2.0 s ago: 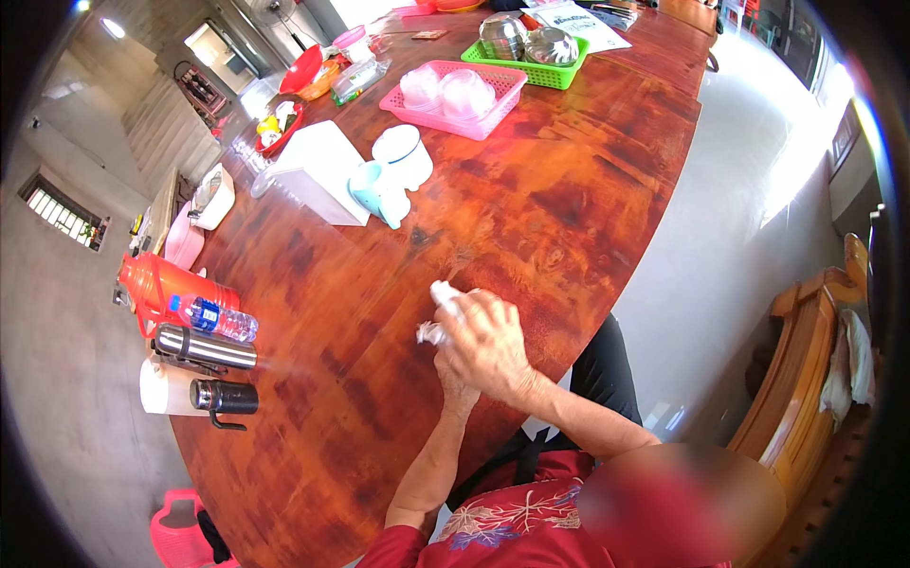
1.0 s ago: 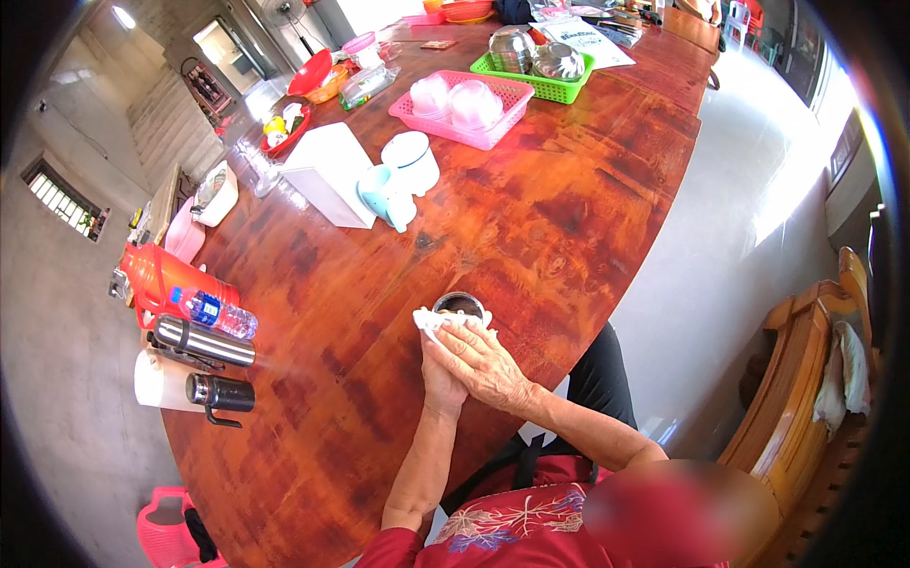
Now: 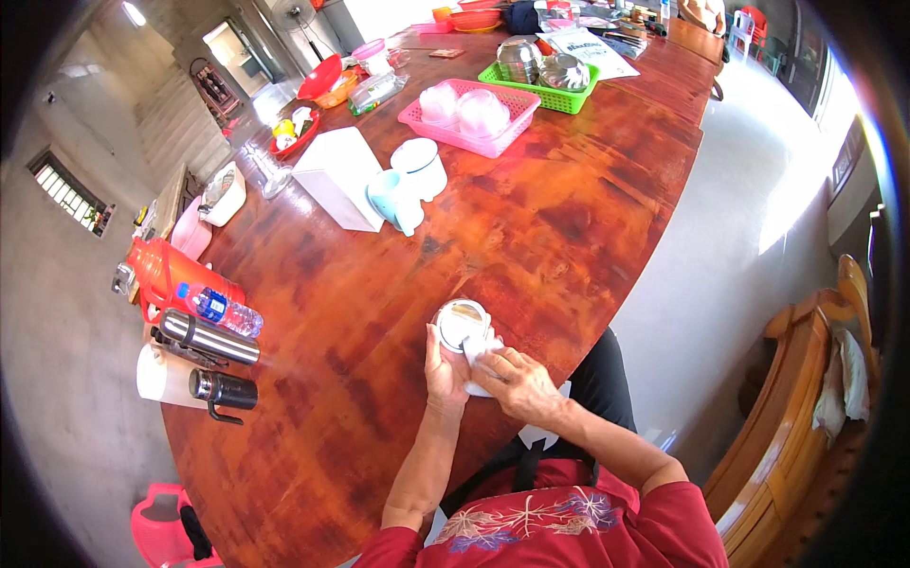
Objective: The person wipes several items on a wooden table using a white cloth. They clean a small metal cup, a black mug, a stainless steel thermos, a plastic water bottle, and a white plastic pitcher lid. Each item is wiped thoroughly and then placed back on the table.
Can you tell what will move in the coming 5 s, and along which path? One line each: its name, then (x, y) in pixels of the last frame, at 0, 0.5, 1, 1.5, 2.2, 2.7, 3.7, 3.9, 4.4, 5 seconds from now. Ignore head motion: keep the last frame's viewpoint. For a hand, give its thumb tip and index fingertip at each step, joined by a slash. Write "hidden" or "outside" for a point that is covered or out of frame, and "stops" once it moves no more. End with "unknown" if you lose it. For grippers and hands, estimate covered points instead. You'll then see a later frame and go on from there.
white cloth: (479, 355) (460, 297) (439, 320) (459, 362) (460, 329) (495, 323) (500, 359) (491, 365) (470, 353) (477, 404)
left hand: (426, 327)/(465, 308) (431, 326)/(461, 302) (434, 325)/(462, 301) (429, 326)/(457, 310) (422, 327)/(459, 309) (435, 322)/(448, 305) (469, 318)/(469, 297) (470, 335)/(474, 301) (432, 322)/(458, 301) (406, 332)/(440, 307)
right hand: (492, 387)/(476, 370) (448, 342)/(442, 320) (448, 323)/(445, 306) (476, 378)/(465, 350) (480, 382)/(456, 366) (479, 331)/(485, 302) (497, 351)/(490, 347) (491, 344)/(481, 342) (495, 374)/(474, 364) (484, 400)/(463, 386)

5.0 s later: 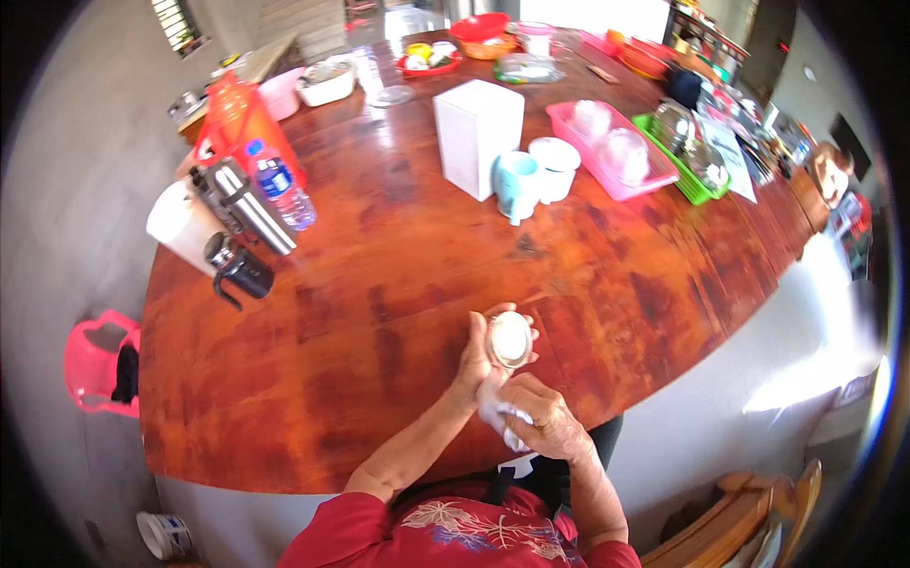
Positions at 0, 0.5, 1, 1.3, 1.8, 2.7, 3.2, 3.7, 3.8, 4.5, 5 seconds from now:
white cloth: (503, 417) (552, 309) (494, 247) (486, 243) (511, 252) (549, 211) (545, 273) (544, 275) (543, 276) (551, 278) (551, 279)
round metal lid with black top: (509, 339) (492, 324) (471, 315) (473, 316) (471, 311) (478, 306) (481, 255) (520, 171) (519, 172) (529, 173) (529, 173)
light blue mug: (518, 183) (518, 183) (518, 183) (521, 179) (520, 194) (522, 197) stops
left hand: (470, 312)/(512, 307) (466, 311)/(493, 292) (442, 303)/(474, 284) (442, 303)/(475, 284) (443, 299)/(478, 286) (454, 301)/(477, 282) (494, 268)/(472, 231) (527, 193)/(513, 153) (528, 195)/(511, 154) (509, 239)/(481, 192) (242, 277)/(214, 292)
right hand: (511, 416)/(502, 395) (554, 296)/(553, 285) (506, 225)/(508, 222) (499, 219)/(493, 212) (527, 225)/(513, 231) (530, 233)/(535, 232) (544, 276)/(551, 269) (542, 284)/(550, 283) (541, 285)/(549, 284) (554, 282)/(558, 279) (556, 283)/(560, 277)

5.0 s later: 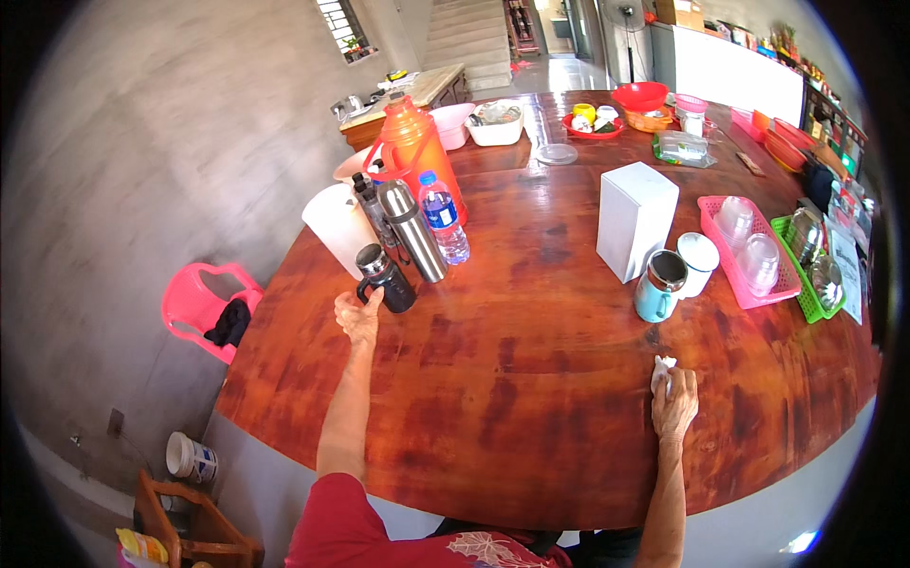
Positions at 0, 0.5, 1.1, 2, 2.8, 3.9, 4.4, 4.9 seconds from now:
white cloth: (661, 373) (660, 370) (666, 411) (629, 394) (635, 410) hidden hidden (623, 417)
black mug with handle and steel top: (385, 280) (405, 295) (608, 419) (612, 425) (610, 426) hidden (608, 444) (618, 435)
left hand: (381, 291)/(349, 295) (395, 296)/(394, 312) (598, 441)/(568, 437) (600, 449)/(593, 404) (600, 451)/(597, 398) (601, 449)/(589, 389) (614, 460)/(591, 389) (606, 462)/(593, 394)
right hand: (664, 378)/(670, 373) (663, 376)/(669, 372) (662, 422)/(669, 405) (639, 381)/(624, 380) (648, 375)/(605, 391) (576, 437)/(581, 423) (598, 405)/(609, 403) (599, 403)/(604, 403)

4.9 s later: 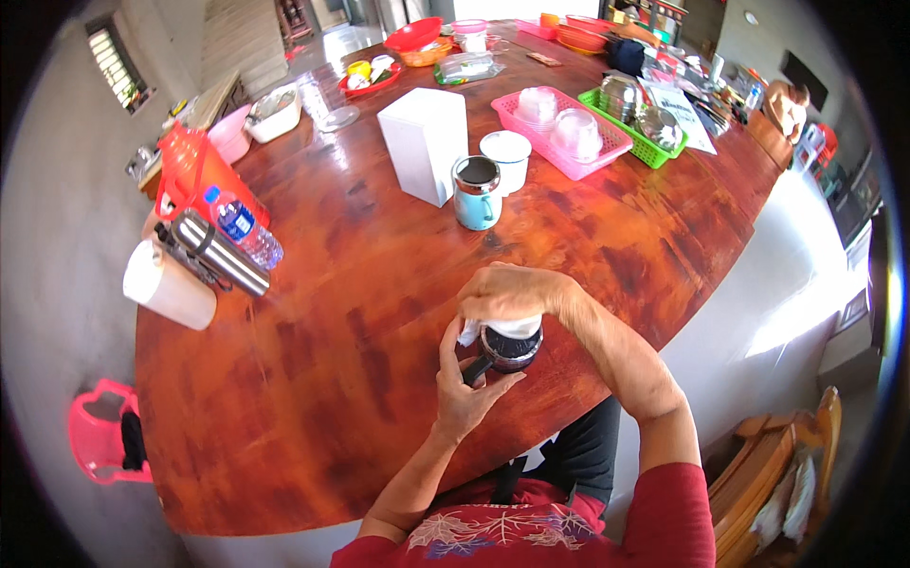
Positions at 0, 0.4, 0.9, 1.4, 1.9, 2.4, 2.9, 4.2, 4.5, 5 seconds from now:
white cloth: (505, 327) (517, 350) (511, 341) (558, 367) (549, 400) (520, 328) (513, 310) (536, 315) (541, 318) (536, 386)
black mug with handle and steel top: (510, 345) (490, 339) (464, 338) (489, 337) (487, 344) (495, 352) (499, 362) (503, 357) (514, 365) (488, 352)
left hand: (515, 375)/(463, 320) (492, 367)/(462, 326) (456, 362)/(428, 336) (477, 352)/(437, 303) (489, 358)/(481, 303) (489, 367)/(481, 303) (470, 364)/(485, 308) (512, 387)/(493, 320) (519, 391)/(500, 327) (485, 364)/(476, 311)
right hand: (472, 325)/(478, 323) (501, 325)/(495, 313) (511, 336)/(509, 305) (543, 400)/(543, 318) (506, 401)/(537, 360) (511, 332)/(522, 285) (535, 293)/(505, 269) (527, 321)/(519, 299) (541, 335)/(519, 310) (546, 365)/(524, 344)

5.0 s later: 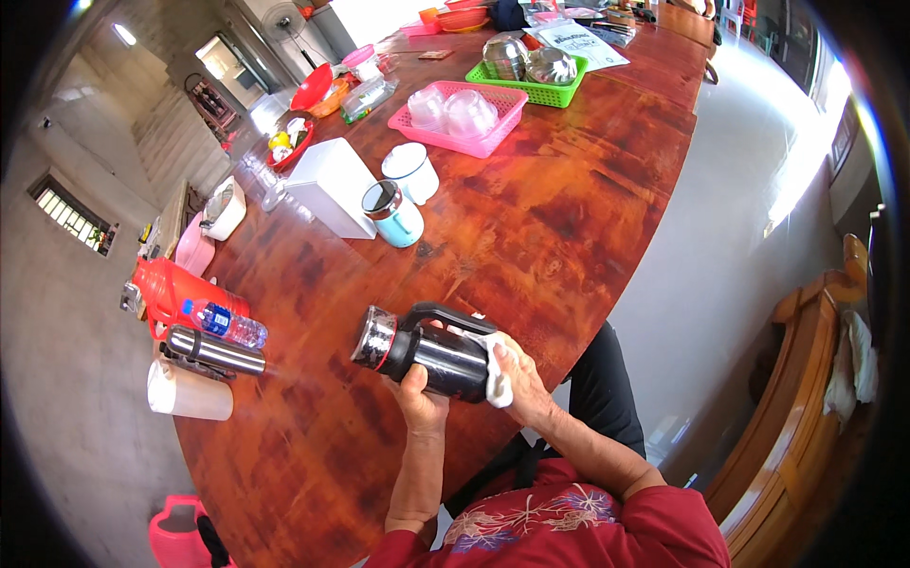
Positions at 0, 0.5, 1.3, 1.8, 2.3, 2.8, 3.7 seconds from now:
white cloth: (496, 369) (477, 333) (555, 331) (520, 369) (448, 331) (457, 353) (507, 372)
black mug with handle and steel top: (427, 356) (450, 362) (457, 361) (439, 358) (433, 345) (425, 340) (446, 357)
left hand: (421, 368)/(407, 324) (473, 381)/(436, 332) (482, 383)/(446, 323) (464, 374)/(425, 325) (472, 357)/(415, 317) (457, 346)/(404, 315) (463, 373)/(402, 318)
right hand: (495, 347)/(472, 334) (471, 342)/(460, 315) (553, 343)/(541, 303) (524, 376)/(504, 338) (459, 371)/(451, 310) (466, 391)/(445, 357) (508, 341)/(473, 342)

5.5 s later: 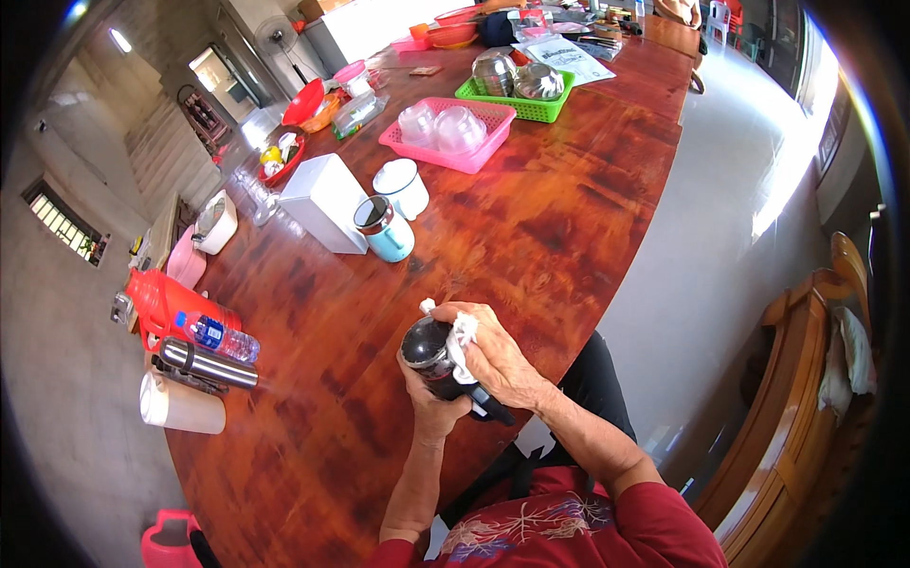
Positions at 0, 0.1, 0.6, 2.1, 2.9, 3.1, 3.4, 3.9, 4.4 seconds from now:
white cloth: (461, 341) (476, 358) (457, 381) (501, 371) (477, 366) (468, 371) (446, 355) (469, 369) (438, 381)
black mug with handle and steel top: (441, 361) (446, 365) (468, 397) (447, 361) (444, 368) (434, 367) (437, 372) (438, 367) (416, 384)
left hand: (481, 386)/(427, 334) (483, 394)/(430, 337) (501, 409)/(446, 340) (465, 395)/(398, 332) (469, 399)/(392, 340) (451, 401)/(386, 339) (446, 405)/(419, 352) (447, 390)/(411, 355) (457, 401)/(408, 369)
right hand: (461, 347)/(446, 317) (472, 367)/(452, 327) (453, 366)/(435, 344) (488, 338)/(489, 333) (461, 339)/(453, 331) (469, 352)/(464, 331) (422, 334)/(413, 323) (465, 342)/(461, 337) (412, 354)/(406, 345)

